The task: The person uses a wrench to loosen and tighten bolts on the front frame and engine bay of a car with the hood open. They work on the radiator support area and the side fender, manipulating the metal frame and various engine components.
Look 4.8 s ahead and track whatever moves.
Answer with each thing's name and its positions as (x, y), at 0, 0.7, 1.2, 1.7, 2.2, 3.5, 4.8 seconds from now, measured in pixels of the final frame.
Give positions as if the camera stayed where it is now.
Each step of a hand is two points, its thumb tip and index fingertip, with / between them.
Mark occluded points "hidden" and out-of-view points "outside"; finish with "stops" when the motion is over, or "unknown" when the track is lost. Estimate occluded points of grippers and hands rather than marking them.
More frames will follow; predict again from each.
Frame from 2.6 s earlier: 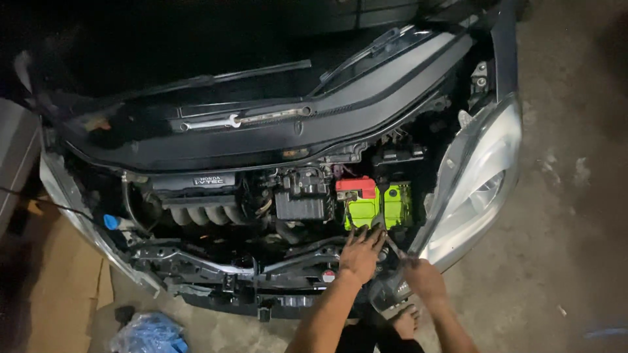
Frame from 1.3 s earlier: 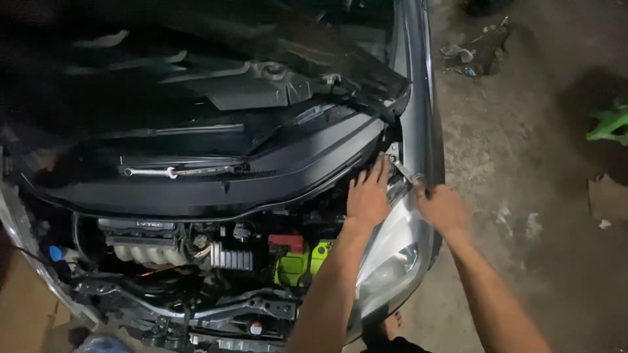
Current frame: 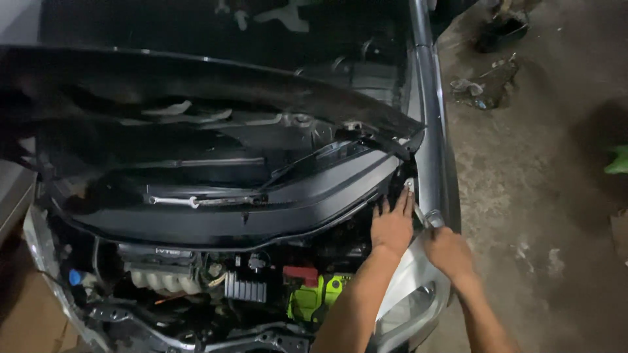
ratchet wrench: (423, 220) (418, 208) (414, 208) (418, 205) (416, 208) (397, 218) outside
left hand: (408, 221)/(408, 193) (400, 214)/(410, 186) (399, 207)/(406, 189) (400, 206)/(404, 196) (398, 207)/(408, 185) (310, 282)/(315, 265) outside/(296, 337)
right hand: (433, 236)/(437, 243) (419, 223)/(420, 234) (418, 228)/(421, 236) (425, 224)/(428, 230) (422, 228)/(424, 234) (401, 221)/(403, 241) outside

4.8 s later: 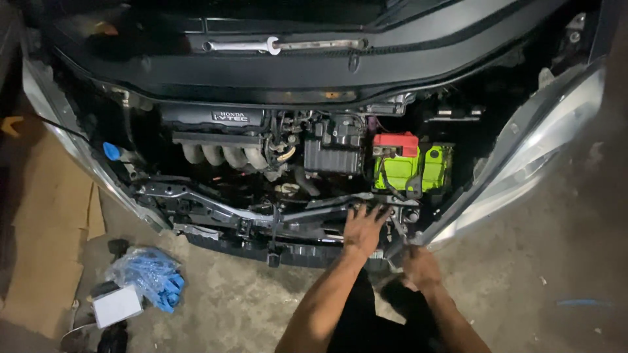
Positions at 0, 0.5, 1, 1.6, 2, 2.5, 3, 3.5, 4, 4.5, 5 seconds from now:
ratchet wrench: (402, 235) (401, 230) (396, 231) (403, 221) (397, 224) (403, 223) (404, 226) (416, 261) (401, 252) (409, 251) (421, 261)
left hand: (379, 225)/(387, 205) (377, 224)/(382, 213) (384, 211)/(383, 211) (381, 216)/(391, 210) (383, 219)/(389, 211) (387, 219)/(391, 213) (381, 219)/(390, 207) (389, 263)/(408, 234) (394, 252)/(398, 243) (393, 251)/(401, 232) (370, 237)/(372, 210)
right hand: (406, 250)/(407, 255) (410, 248)/(408, 247) (394, 243)/(394, 251) (406, 235)/(409, 243) (400, 240)/(400, 248) (406, 238)/(407, 248) (400, 244)/(399, 258) (416, 267)/(418, 281) (399, 264)/(396, 266) (412, 256)/(411, 266) (426, 270)/(433, 280)

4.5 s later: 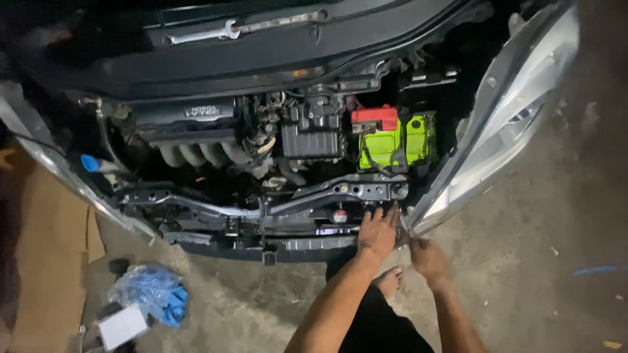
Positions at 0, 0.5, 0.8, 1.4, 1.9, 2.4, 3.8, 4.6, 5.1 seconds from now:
ratchet wrench: (408, 231) (417, 236) (408, 215) (398, 208) (405, 210) (405, 213) (399, 218) (392, 209) (387, 213)
left hand: (390, 232)/(396, 211) (363, 219)/(362, 191) (369, 221)/(365, 178) (365, 196)/(364, 193) (368, 194)/(363, 184) (366, 197)/(365, 196) (355, 210)/(362, 186) (361, 201)/(366, 181) (361, 199)/(366, 182)
right hand: (411, 236)/(412, 247) (422, 244)/(432, 255) (425, 221)/(429, 228) (412, 214)/(413, 218) (423, 214)/(426, 220) (413, 219)/(420, 226) (414, 226)/(419, 232) (410, 217)/(412, 220) (400, 219)/(403, 227)

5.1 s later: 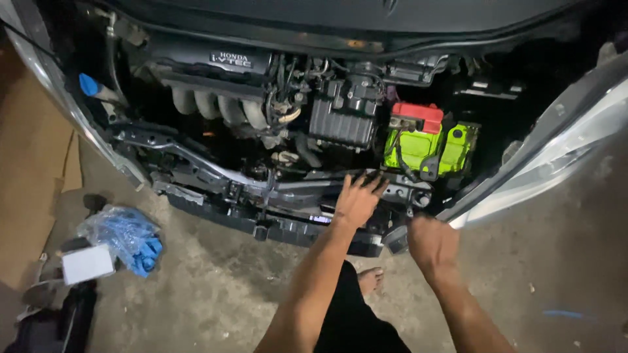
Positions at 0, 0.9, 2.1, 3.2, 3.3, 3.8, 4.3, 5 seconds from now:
ratchet wrench: (407, 218) (418, 222) (416, 218) (417, 218) (413, 220) (417, 215) (411, 219) (399, 250)
left hand: (379, 196)/(389, 179) (376, 196)/(390, 181) (385, 198)/(390, 177) (384, 187)/(390, 172) (382, 194)/(391, 176) (382, 195)/(389, 179) (379, 194)/(388, 178) (366, 244)/(365, 213)
right hand: (421, 227)/(420, 236) (435, 229)/(433, 236) (433, 225)/(430, 234) (441, 229)/(438, 230) (430, 235)/(432, 239) (432, 225)/(435, 234) (424, 226)/(425, 234) (409, 254)/(405, 275)

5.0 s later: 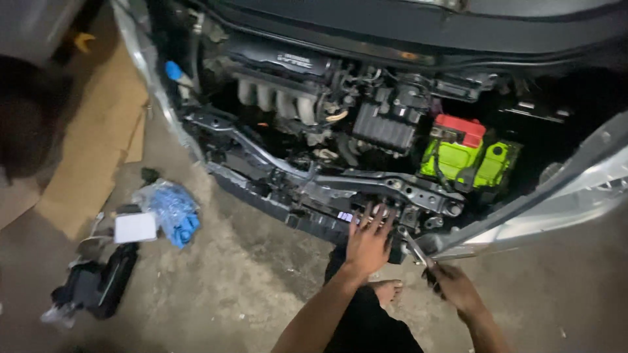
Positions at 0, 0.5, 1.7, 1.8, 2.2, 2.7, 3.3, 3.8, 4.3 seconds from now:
ratchet wrench: (421, 255) (343, 268) (285, 197) (278, 197) (283, 196) (275, 192) (282, 194) (285, 197) (278, 192)
left hand: (390, 241)/(394, 211) (282, 218)/(263, 221) (281, 174)/(264, 177) (280, 173)/(261, 182) (288, 182)/(261, 172) (263, 179)/(247, 167) (281, 175)/(271, 174) (287, 176)/(261, 169) (273, 166)/(253, 164)
right hand: (431, 259)/(425, 280) (347, 280)/(344, 280) (279, 211)/(286, 213) (270, 212)/(277, 215) (268, 210)/(272, 212) (273, 206)/(276, 217) (274, 204)/(278, 207) (275, 208)/(280, 222) (278, 210)/(277, 215)

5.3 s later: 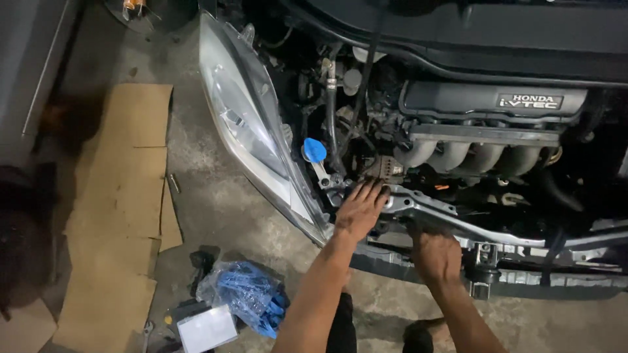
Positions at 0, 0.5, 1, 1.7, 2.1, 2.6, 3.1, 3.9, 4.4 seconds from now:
ratchet wrench: (411, 228) (415, 230) (410, 227) (406, 226) (407, 222) (412, 228) (409, 226) (410, 228) (397, 229)
left hand: (385, 209)/(383, 190) (356, 217)/(370, 182) (377, 206)/(387, 188) (379, 208)/(387, 189) (379, 201)/(386, 187) (378, 205)/(387, 188) (380, 205)/(388, 187) (385, 197)/(385, 190) (363, 206)/(390, 186)
right hand: (423, 241)/(422, 249) (420, 242)/(424, 252) (421, 238)/(420, 238) (415, 242)/(420, 249) (418, 238)/(419, 249) (420, 240)/(423, 247) (419, 242)/(423, 249) (424, 244)/(430, 246) (404, 238)/(403, 240)

